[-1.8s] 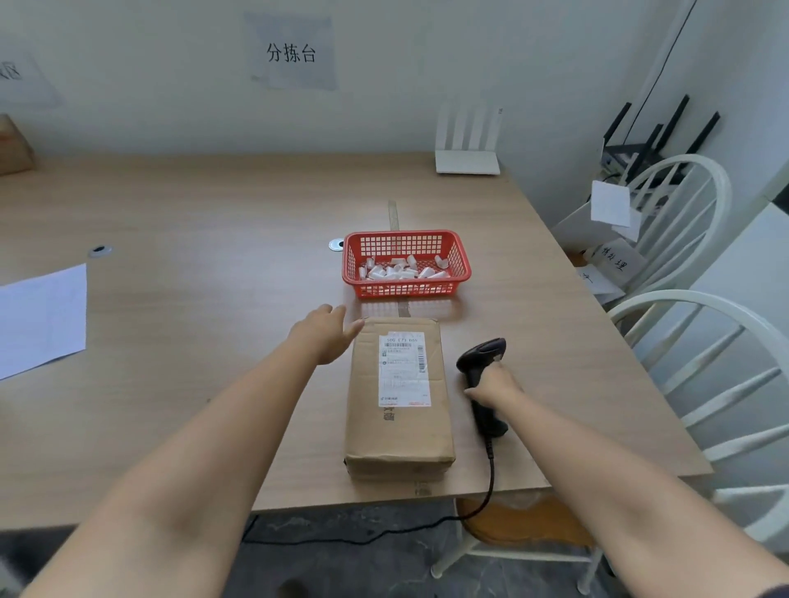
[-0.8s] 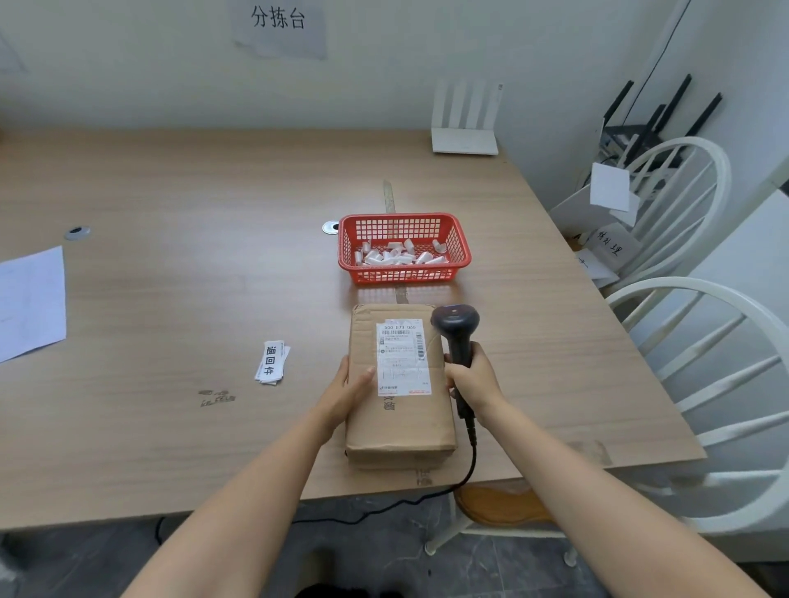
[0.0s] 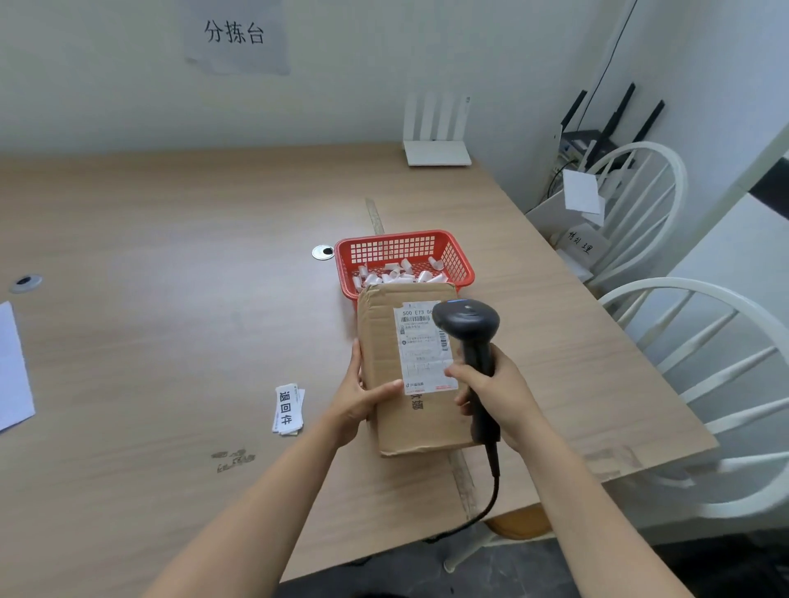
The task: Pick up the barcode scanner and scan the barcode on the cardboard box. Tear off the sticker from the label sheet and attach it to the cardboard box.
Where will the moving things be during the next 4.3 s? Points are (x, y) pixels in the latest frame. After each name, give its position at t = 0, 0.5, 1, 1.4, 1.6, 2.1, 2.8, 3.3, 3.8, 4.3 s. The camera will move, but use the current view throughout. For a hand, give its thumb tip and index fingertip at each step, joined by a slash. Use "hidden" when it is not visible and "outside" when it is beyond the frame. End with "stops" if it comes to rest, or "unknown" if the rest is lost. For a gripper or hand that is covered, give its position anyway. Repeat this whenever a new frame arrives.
black barcode scanner: (477, 364) (455, 376) (465, 379) (500, 381) (523, 377) (502, 402) (485, 387) stops
cardboard box: (417, 367) (408, 363) (406, 374) (416, 388) (424, 391) (423, 390) (402, 389) stops
white sticker with black characters: (286, 408) (286, 408) (286, 408) (286, 408) (286, 408) (286, 408) (286, 408) (287, 408) (294, 416) (310, 346)
left hand: (402, 386)/(361, 339) (396, 379)/(357, 336) (397, 383)/(365, 346) (400, 392)/(381, 371) (405, 397)/(381, 379) (390, 403)/(372, 386) (294, 398)/(283, 387) (288, 417)/(280, 384) (285, 399)/(286, 389) (293, 346)/(293, 344)
right hand: (450, 367)/(453, 359) (434, 372)/(434, 369) (441, 376)/(444, 368) (476, 376)/(482, 373) (498, 370)/(511, 368) (484, 406)/(512, 394) (339, 346)/(353, 320) (297, 421)/(302, 412) (301, 418)/(312, 407) (306, 345)/(303, 338)

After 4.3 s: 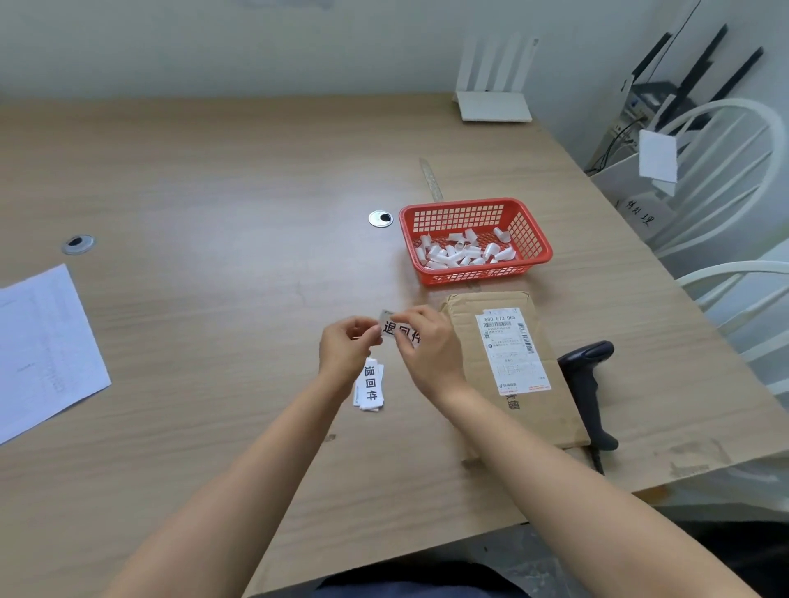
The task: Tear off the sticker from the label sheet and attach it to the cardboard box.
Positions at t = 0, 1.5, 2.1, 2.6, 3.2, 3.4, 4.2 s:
white sticker with black characters: (399, 329) (487, 290) (486, 292) (491, 296) (496, 287) (496, 287) (490, 295)
left hand: (379, 328)/(381, 327) (481, 288)/(490, 291) (482, 289)/(489, 295) (490, 296)/(497, 303) (492, 287)/(508, 289) (492, 286)/(507, 291) (487, 297)/(495, 299)
right hand: (397, 329)/(392, 320) (485, 291)/(479, 282) (486, 292)/(479, 283) (488, 297)/(484, 294) (498, 295)/(491, 275) (499, 296)/(491, 277) (493, 290)/(491, 298)

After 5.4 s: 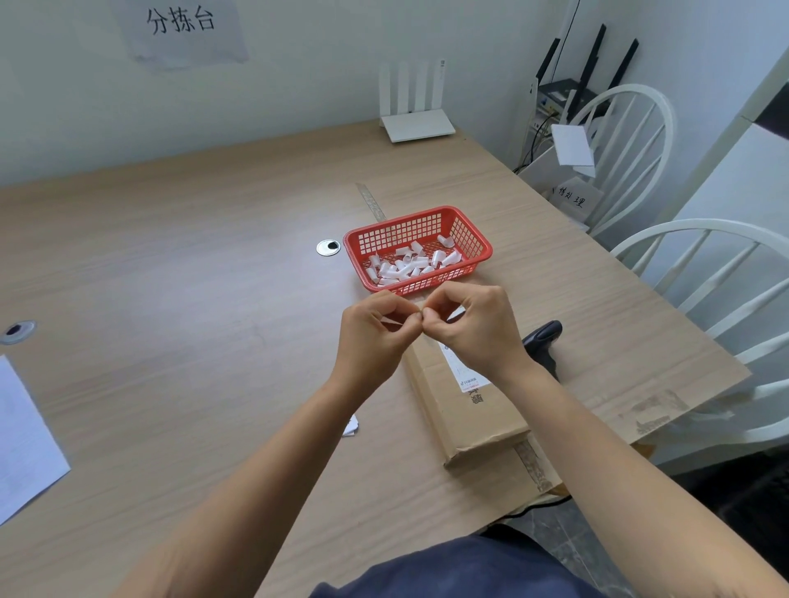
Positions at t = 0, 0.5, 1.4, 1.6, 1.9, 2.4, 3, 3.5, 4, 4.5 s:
white sticker with black characters: (423, 313) (419, 299) (508, 193) (496, 197) (482, 208) (466, 237) (460, 279) (443, 289) (440, 304) (439, 304)
white sticker backing paper: hidden (401, 312) (408, 229) (404, 242) (398, 248) hidden hidden hidden hidden hidden
left hand: (421, 313)/(428, 316) (413, 310)/(422, 309) (400, 238)/(406, 235) (395, 238)/(397, 239) (392, 240)/(387, 242) (464, 236)/(470, 236) (438, 283)/(442, 282) (431, 288)/(429, 296) (428, 303)/(427, 310) (413, 309)/(401, 309)
right hand: (422, 308)/(423, 314) (430, 296)/(428, 304) (528, 192)/(528, 190) (510, 195)/(511, 194) (495, 205)/(495, 206) (476, 238)/(473, 243) (482, 275)/(483, 273) (458, 274)/(463, 281) (447, 295)/(459, 294) (460, 295)/(476, 286)

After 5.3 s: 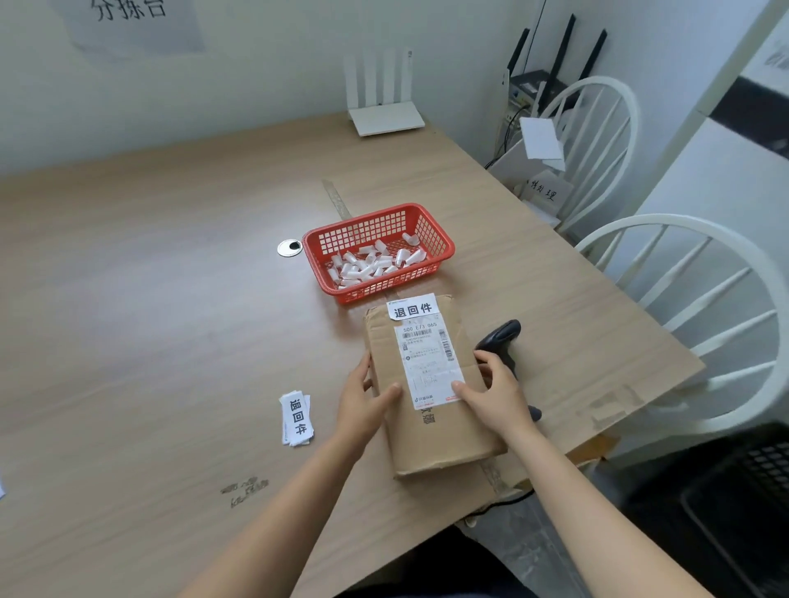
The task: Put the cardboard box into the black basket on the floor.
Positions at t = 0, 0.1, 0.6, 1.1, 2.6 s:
cardboard box: (430, 383) (443, 379) (653, 383) outside (748, 544)
white sticker with black characters: (412, 308) (430, 298) (700, 287) outside outside
left hand: (404, 385)/(387, 345) (416, 381)/(391, 338) (650, 377)/(611, 313) outside (749, 527)/(750, 506)
right hand: (454, 381)/(469, 350) (470, 381)/(486, 348) (712, 407)/(748, 378) outside (777, 557)/outside

